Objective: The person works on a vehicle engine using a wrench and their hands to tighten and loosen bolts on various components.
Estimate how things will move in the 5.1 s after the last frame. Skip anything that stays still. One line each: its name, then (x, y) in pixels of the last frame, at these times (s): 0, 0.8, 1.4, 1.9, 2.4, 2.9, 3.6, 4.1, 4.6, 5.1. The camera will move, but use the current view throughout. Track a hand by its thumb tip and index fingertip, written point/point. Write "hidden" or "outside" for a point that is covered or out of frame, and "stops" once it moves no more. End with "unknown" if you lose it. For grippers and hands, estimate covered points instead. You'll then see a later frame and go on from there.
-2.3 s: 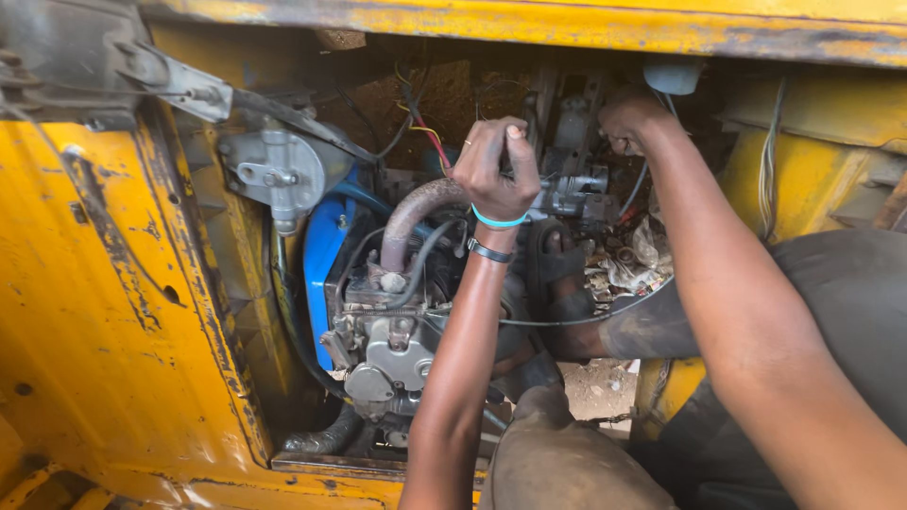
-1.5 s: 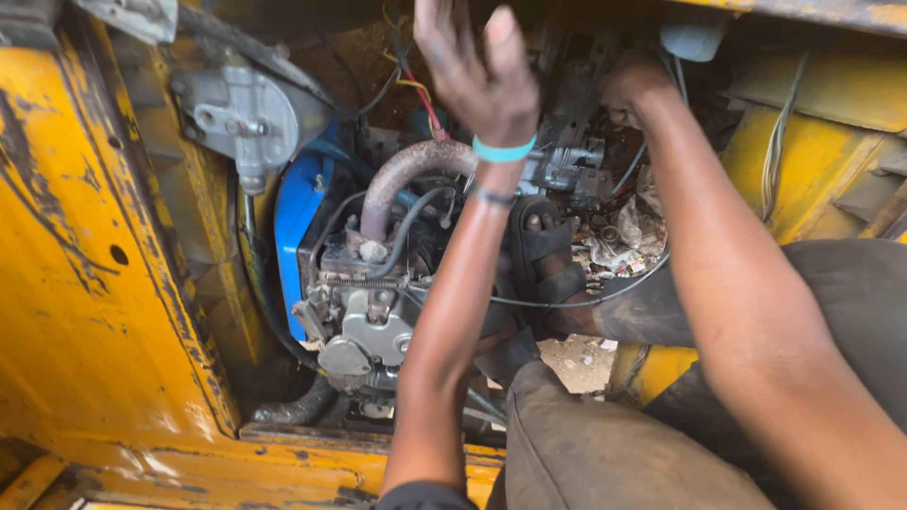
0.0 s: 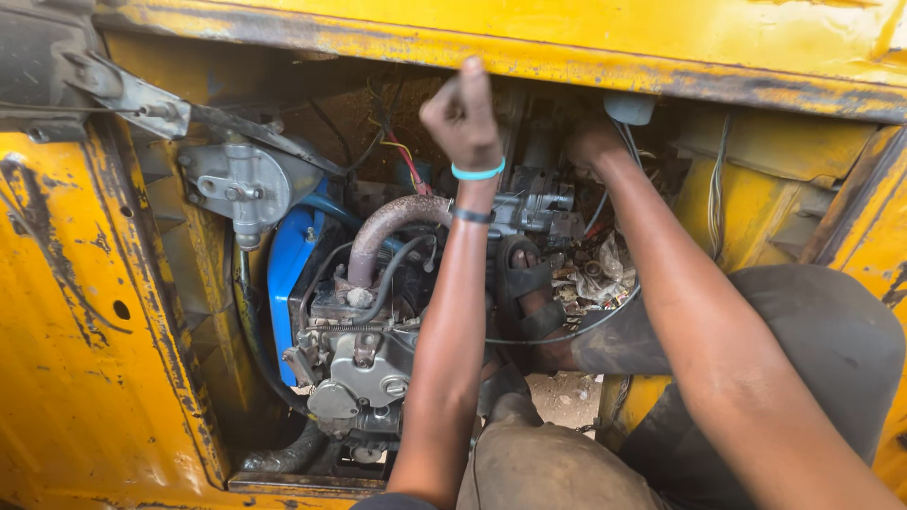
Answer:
left hand: (470, 67)/(479, 118) (450, 145)/(464, 181) (443, 160)/(457, 194) (424, 168)/(439, 203) (423, 147)/(441, 188) (403, 86)/(444, 108) (415, 39)/(451, 41) (448, 57)/(481, 86) (423, 149)/(453, 188) (434, 163)/(455, 204)
right hand: (576, 142)/(566, 106) (576, 135)/(572, 117) (569, 134)/(570, 129) (573, 137)/(571, 126) (568, 139)/(567, 140) (568, 139)/(565, 134) (571, 130)/(565, 119) (571, 128)/(564, 112) (567, 129)/(567, 125) (566, 129)/(567, 122)

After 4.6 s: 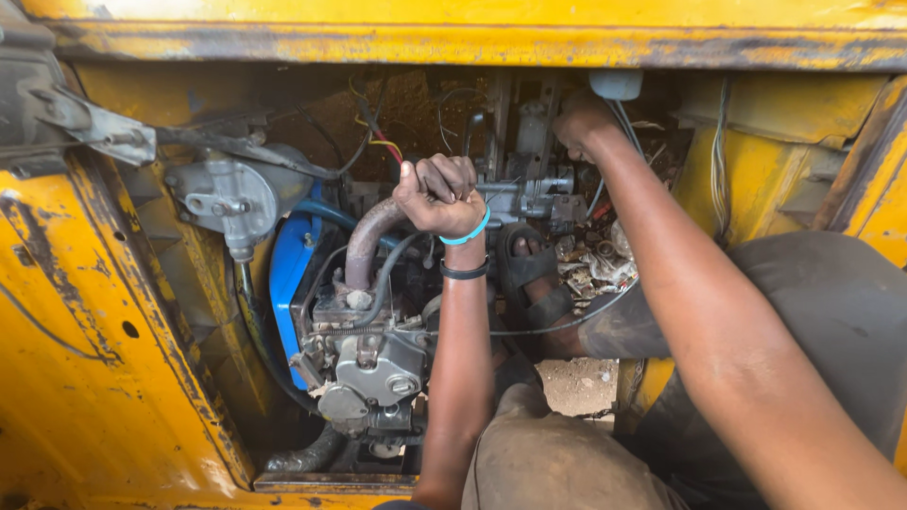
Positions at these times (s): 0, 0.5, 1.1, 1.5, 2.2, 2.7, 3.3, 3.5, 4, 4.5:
silver ring-and-open-end wrench: (469, 146) (481, 159) hidden hidden (490, 158) hidden hidden hidden (480, 145) (475, 168)
left hand: (404, 161)/(439, 196) (419, 173)/(444, 211) (405, 75)/(432, 68) (416, 34)/(433, 32) (418, 168)/(450, 208) (421, 46)/(445, 48) (410, 58)/(424, 53) (397, 52)/(402, 39) (396, 149)/(435, 189) (422, 159)/(444, 205)
right hand: (559, 124)/(560, 120) (559, 125)/(561, 117) (565, 132)/(562, 119) (563, 136)/(560, 123) (562, 133)/(560, 123) (565, 124)/(563, 116) (564, 129)/(562, 123) (564, 130)/(561, 124) (552, 127)/(565, 130) (554, 134)/(550, 137)

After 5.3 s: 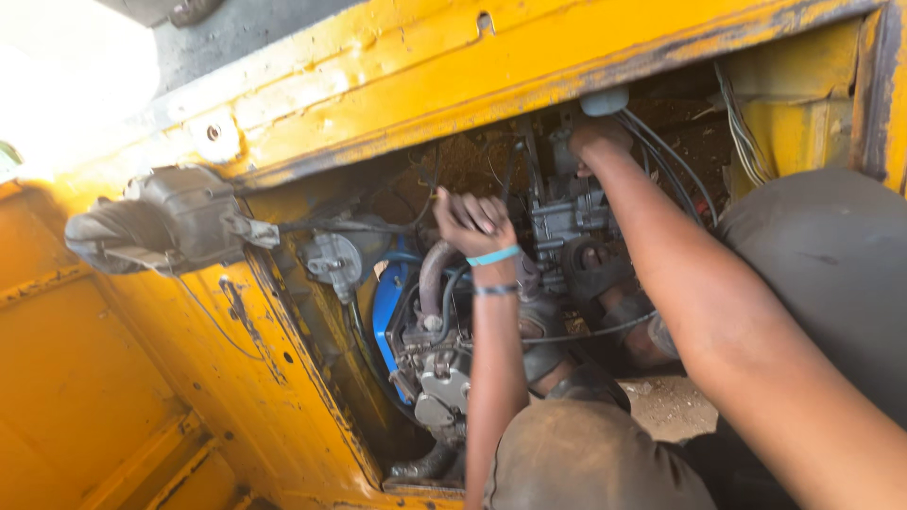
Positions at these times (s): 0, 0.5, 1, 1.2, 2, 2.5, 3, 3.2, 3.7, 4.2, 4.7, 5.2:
silver ring-and-open-end wrench: (509, 181) (497, 153) (487, 130) (474, 139) (482, 165) (485, 185) (495, 208) (497, 189) (501, 190) (503, 167) (501, 157) (500, 148)
left hand: (428, 191)/(454, 227) (409, 104)/(434, 110) (448, 127)/(465, 123) (474, 129)/(501, 134) (479, 194)/(478, 197) (489, 204)/(490, 184) (504, 200)/(500, 181) (504, 187)/(504, 176) (506, 174)/(506, 175) (497, 173)/(500, 170) (415, 146)/(425, 123) (482, 142)/(478, 121)
right hand: (580, 140)/(579, 143) (584, 135)/(581, 126) (581, 139)/(579, 138) (580, 139)/(579, 137) (575, 135)/(574, 136) (575, 131)/(575, 111) (569, 130)/(571, 124) (571, 133)/(576, 127) (566, 138)/(579, 131) (577, 142)/(582, 136) (577, 138)/(585, 134) (579, 140)/(587, 112)

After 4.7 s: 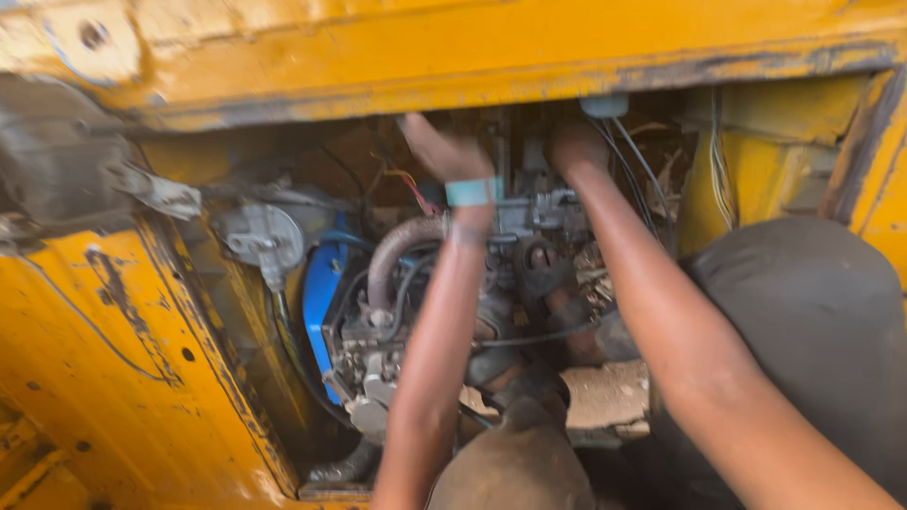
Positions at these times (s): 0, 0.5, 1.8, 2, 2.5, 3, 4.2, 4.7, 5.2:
silver ring-and-open-end wrench: (493, 165) (497, 156) (496, 198) (484, 193) (485, 206) (462, 128) (456, 137) (479, 190) (471, 203)
left hand: (401, 138)/(413, 109) (480, 148)/(474, 119) (495, 191)/(488, 187) (497, 202)/(489, 186) (491, 204)/(485, 190) (480, 134)/(475, 134) (475, 130)/(468, 125) (485, 178)/(477, 169) (485, 194)/(474, 181)
right hand: (555, 148)/(561, 144) (556, 150)/(567, 122) (563, 155)/(569, 142) (564, 153)/(568, 140) (562, 159)/(568, 142) (561, 161)/(570, 140) (562, 160)/(573, 137) (562, 157)/(570, 143) (561, 158)/(571, 144)

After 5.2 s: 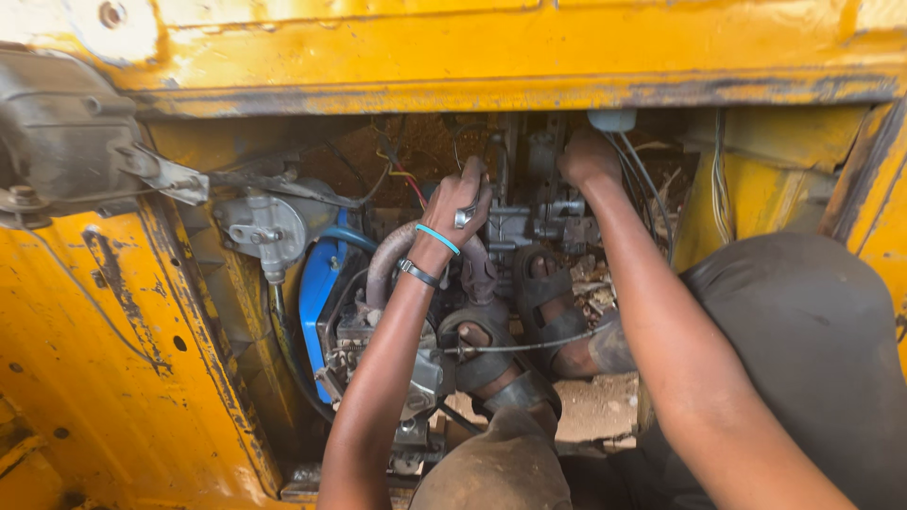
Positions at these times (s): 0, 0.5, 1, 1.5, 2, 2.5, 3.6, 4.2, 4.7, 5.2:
silver ring-and-open-end wrench: (476, 195) (476, 153) (476, 116) (485, 185) (457, 132) (462, 184) (472, 188) (462, 111) (454, 150) (432, 289)
left hand: (491, 186)/(479, 173) (500, 108)/(492, 98) (479, 115)/(473, 124) (494, 174)/(490, 168) (480, 119)/(472, 118) (486, 156)/(478, 149) (481, 173)/(473, 169) (488, 132)/(477, 135) (467, 134)/(459, 138) (444, 265)/(472, 246)
right hand: (568, 154)/(578, 140) (573, 155)/(578, 144) (572, 155)/(579, 146) (571, 151)/(582, 141) (561, 144)/(579, 109) (558, 142)/(576, 125) (568, 146)/(578, 122) (563, 144)/(575, 125) (575, 146)/(582, 143) (495, 287)/(493, 244)

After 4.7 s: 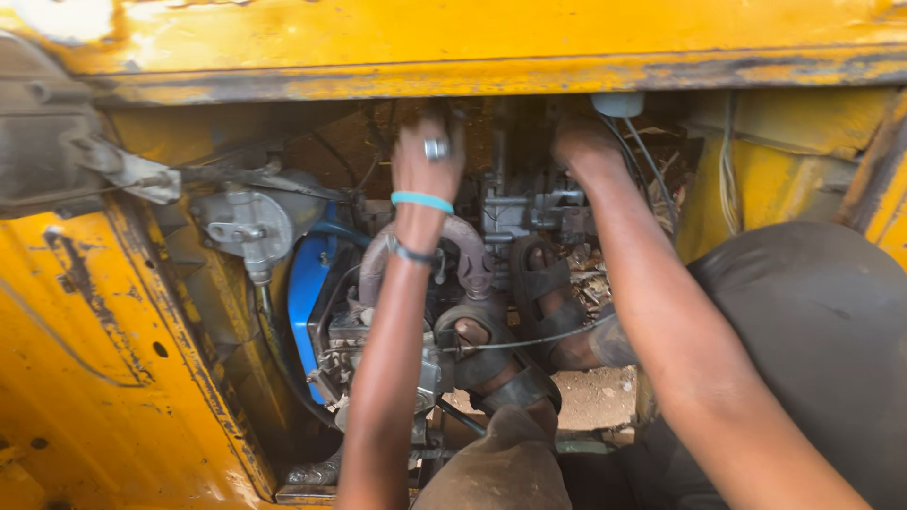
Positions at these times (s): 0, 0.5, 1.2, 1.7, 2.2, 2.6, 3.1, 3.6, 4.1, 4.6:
silver ring-and-open-end wrench: (439, 143) (423, 292) (364, 450) (442, 185) (463, 125) (460, 134) (458, 165) (462, 158) (452, 160) (428, 148)
silver ring-and-open-end wrench: hidden (459, 233) (387, 337) (535, 207) (543, 198) (536, 202) (570, 180) (548, 186) stops
left hand: (452, 126)/(444, 131) (434, 267)/(463, 245) (389, 466)/(362, 419) (441, 225)/(447, 192) (456, 140)/(455, 129) (460, 152)/(451, 139) (465, 184)/(453, 158) (464, 168)/(461, 151) (456, 181)/(458, 170) (444, 159)/(433, 154)
right hand: (564, 133)/(571, 129) (488, 286)/(484, 242) (383, 344)/(375, 350) (529, 221)/(526, 205) (531, 184)/(521, 159) (528, 179)/(515, 156) (546, 150)/(537, 137) (539, 204)/(541, 179) (536, 211)/(547, 185) (536, 209)/(549, 181)

